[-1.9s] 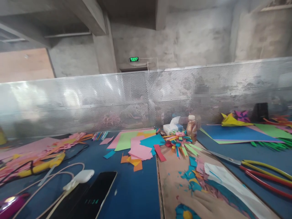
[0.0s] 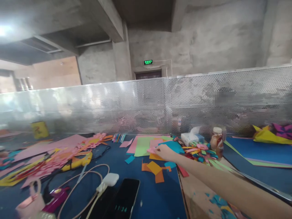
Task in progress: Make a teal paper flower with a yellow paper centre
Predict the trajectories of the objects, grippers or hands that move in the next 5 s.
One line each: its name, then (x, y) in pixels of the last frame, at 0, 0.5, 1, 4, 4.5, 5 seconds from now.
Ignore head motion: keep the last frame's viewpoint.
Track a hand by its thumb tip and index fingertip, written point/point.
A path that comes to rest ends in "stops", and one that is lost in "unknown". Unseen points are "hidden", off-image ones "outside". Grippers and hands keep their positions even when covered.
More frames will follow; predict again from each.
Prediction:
pink paper sheet with cut-out: (155, 147) (157, 127) (160, 125) (129, 154) (127, 143) (140, 157)
scissors with red and yellow handles: (267, 190) (267, 190) (267, 190) hidden hidden (203, 148)
right hand: (154, 151)/(158, 155) (165, 122)/(163, 123) (168, 116)/(165, 119) unknown

